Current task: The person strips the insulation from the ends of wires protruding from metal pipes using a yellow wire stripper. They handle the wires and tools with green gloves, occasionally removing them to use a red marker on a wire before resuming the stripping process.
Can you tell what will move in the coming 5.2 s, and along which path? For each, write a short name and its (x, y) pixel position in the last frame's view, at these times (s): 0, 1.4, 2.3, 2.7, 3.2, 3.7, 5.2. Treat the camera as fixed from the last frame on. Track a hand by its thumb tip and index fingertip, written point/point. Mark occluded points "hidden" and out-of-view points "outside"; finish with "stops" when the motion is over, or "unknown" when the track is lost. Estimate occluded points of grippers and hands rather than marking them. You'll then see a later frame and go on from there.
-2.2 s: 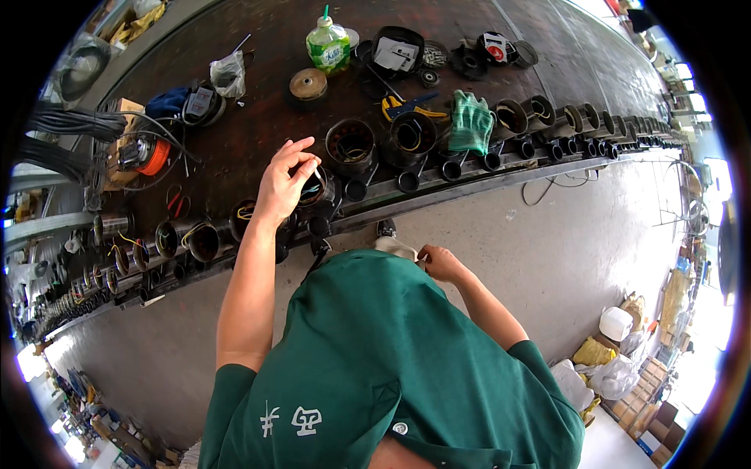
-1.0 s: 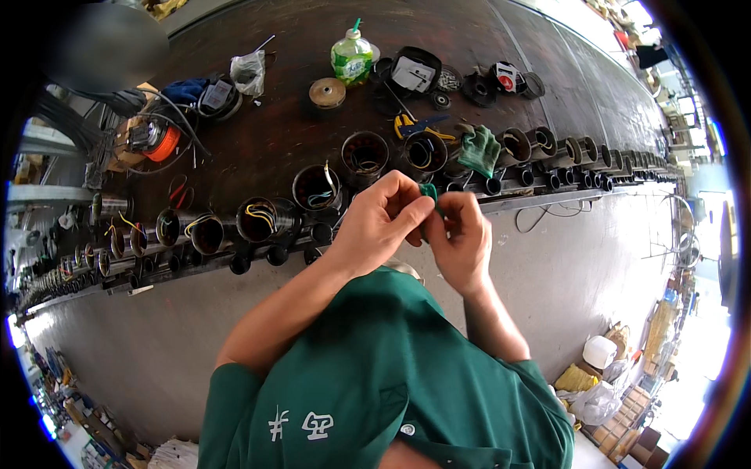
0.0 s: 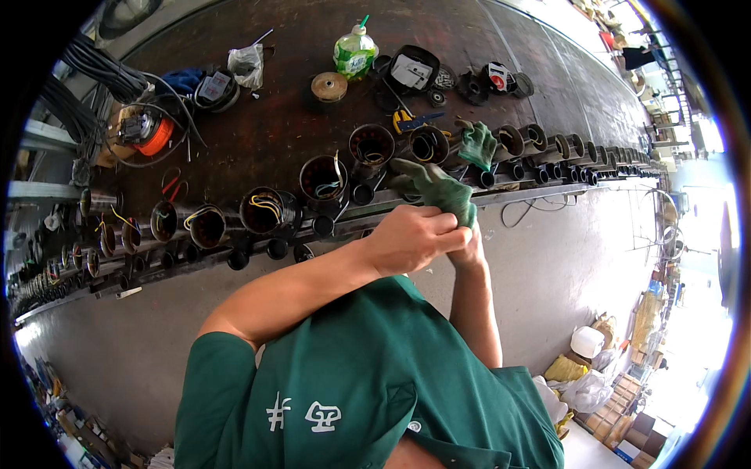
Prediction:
left hand: (442, 246)/(463, 237) (430, 231)/(436, 226) (376, 219)/(379, 213) (334, 197)/(351, 185) (327, 168)/(331, 154) (322, 167)/(324, 149) (292, 116)/(283, 93)
right hand: (440, 217)/(433, 196) (471, 166)/(473, 145) (403, 212)/(399, 207) (373, 248)/(368, 241) (335, 209)/(335, 194) (300, 242)/(292, 228) (298, 223)/(300, 201)

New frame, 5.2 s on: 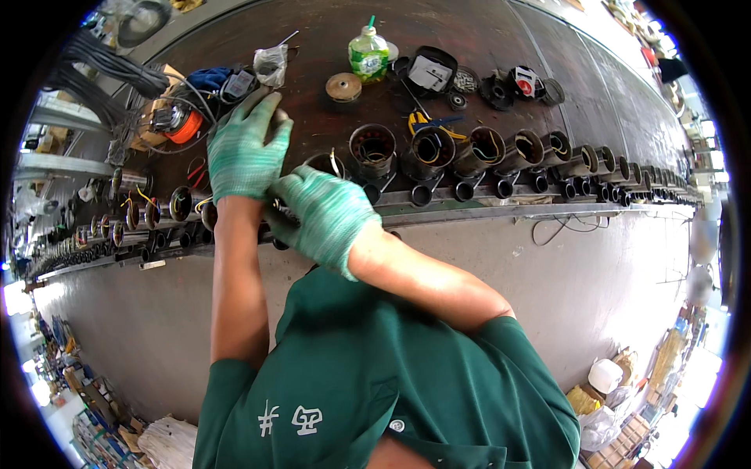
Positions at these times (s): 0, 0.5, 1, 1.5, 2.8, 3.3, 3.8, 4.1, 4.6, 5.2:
yellow and blue wire stripper: (429, 123) (429, 123) (429, 123) (419, 123) (477, 104) (484, 167) (441, 176) (407, 181) (407, 181) (430, 180)
left hand: (281, 116)/(274, 95) (260, 151)/(270, 129) (320, 184)/(325, 176) (363, 151)/(366, 137) (349, 147)/(348, 136) (356, 143)/(357, 134) (375, 168)/(372, 158) (371, 174)/(371, 162) (371, 176)/(371, 165) (366, 168)/(361, 160)
right hand: (275, 214)/(279, 194) (284, 272)/(280, 256) (367, 161)/(373, 158) (431, 115)/(426, 108) (480, 125)/(474, 116) (483, 186)/(476, 169) (443, 195)/(428, 184) (411, 197)/(396, 191) (408, 195)/(398, 200) (427, 195)/(414, 198)

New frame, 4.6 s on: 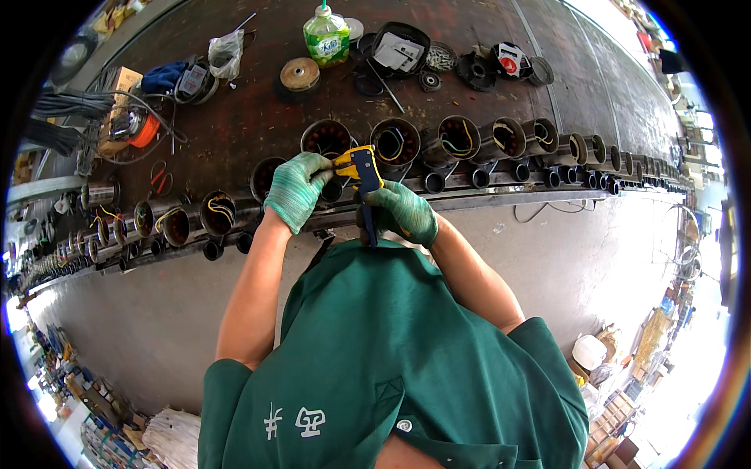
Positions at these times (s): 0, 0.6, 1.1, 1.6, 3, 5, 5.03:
yellow and blue wire stripper: (367, 179) (393, 177) (387, 177) (386, 175) (390, 174) (405, 173) (405, 172)
left hand: (328, 175)/(328, 162) (322, 167)/(316, 158) (322, 157)/(321, 147) (331, 156)/(330, 147) (350, 164)/(355, 151) (319, 148)/(319, 133) (319, 146)/(319, 132)
right hand: (368, 197)/(358, 201) (389, 195)/(375, 198) (384, 197)/(372, 198) (382, 194)/(371, 197) (389, 195)/(374, 195) (401, 193)/(388, 192) (401, 192)/(389, 191)

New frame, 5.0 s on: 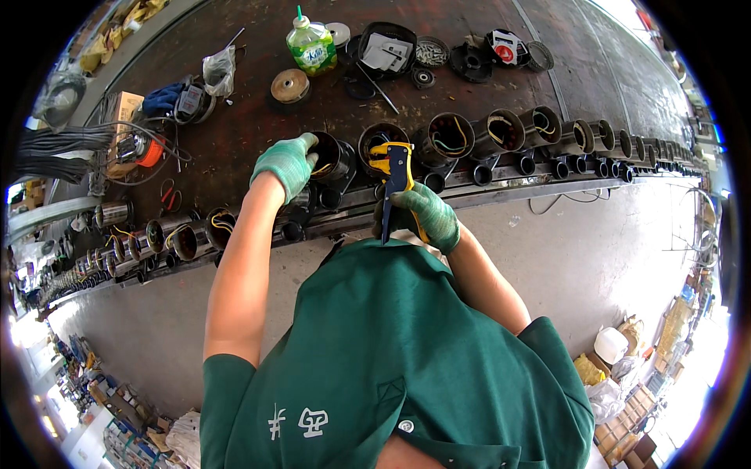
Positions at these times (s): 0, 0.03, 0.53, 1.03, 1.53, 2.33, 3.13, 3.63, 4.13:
yellow and blue wire stripper: (398, 177) (398, 176) (400, 176) (375, 183) (368, 179) (379, 182) (450, 180) (425, 127) (414, 126)
left hand: (313, 159)/(312, 143) (313, 156)/(313, 142) (325, 163)/(325, 150) (333, 171)/(337, 160) (335, 177)/(339, 165) (343, 172)/(342, 161) (394, 140)/(384, 131) (374, 122)/(380, 117) (374, 126)/(377, 118)
right hand: (394, 198)/(383, 197) (394, 197)/(383, 197) (397, 197)/(386, 196) (371, 209)/(366, 204) (367, 202)/(364, 201) (379, 189)/(368, 201) (443, 194)/(428, 200) (420, 137)/(410, 145) (413, 138)/(411, 147)

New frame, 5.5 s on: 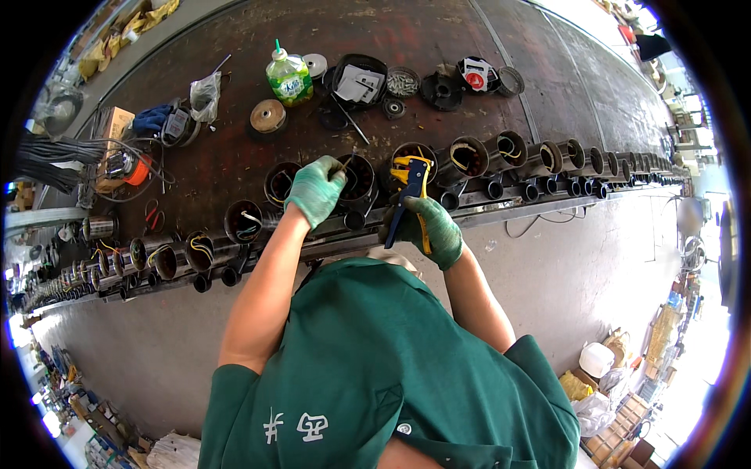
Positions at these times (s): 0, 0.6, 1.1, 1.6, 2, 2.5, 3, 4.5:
yellow and blue wire stripper: (414, 188) (366, 158) (369, 159) (412, 139) (404, 168) (382, 189) (380, 191) (408, 192)
left hand: (342, 172)/(342, 166) (335, 167)/(340, 164) (340, 172)/(344, 168) (341, 172)/(343, 169) (341, 181)/(343, 172) (338, 186)/(342, 177) (343, 186)/(346, 174) (357, 172)/(362, 158)
right hand: (410, 199)/(393, 207) (371, 175)/(369, 180) (375, 175)/(380, 183) (406, 153)/(395, 155) (396, 184)/(390, 184) (386, 202)/(373, 210) (379, 200)/(369, 212) (403, 204)/(385, 215)

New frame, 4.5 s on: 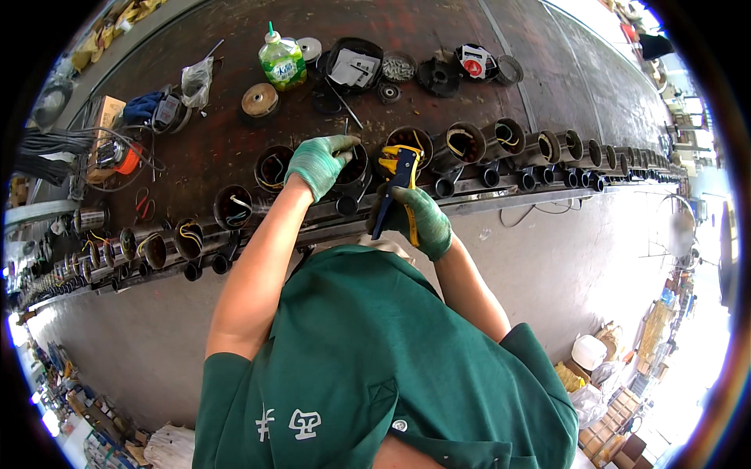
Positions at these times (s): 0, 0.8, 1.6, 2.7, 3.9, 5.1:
yellow and blue wire stripper: (402, 177) (407, 174) (329, 110) (374, 140) (477, 166) (439, 144)
left hand: (350, 156)/(355, 142) (340, 152)/(355, 138) (337, 141)/(337, 132) (338, 138)/(338, 130) (386, 151)/(392, 136) (397, 149)/(396, 137)
right hand: (397, 189)/(379, 201) (403, 185)/(382, 197) (344, 140)/(347, 117) (370, 148)/(360, 160) (475, 173)/(456, 174) (440, 155)/(429, 158)

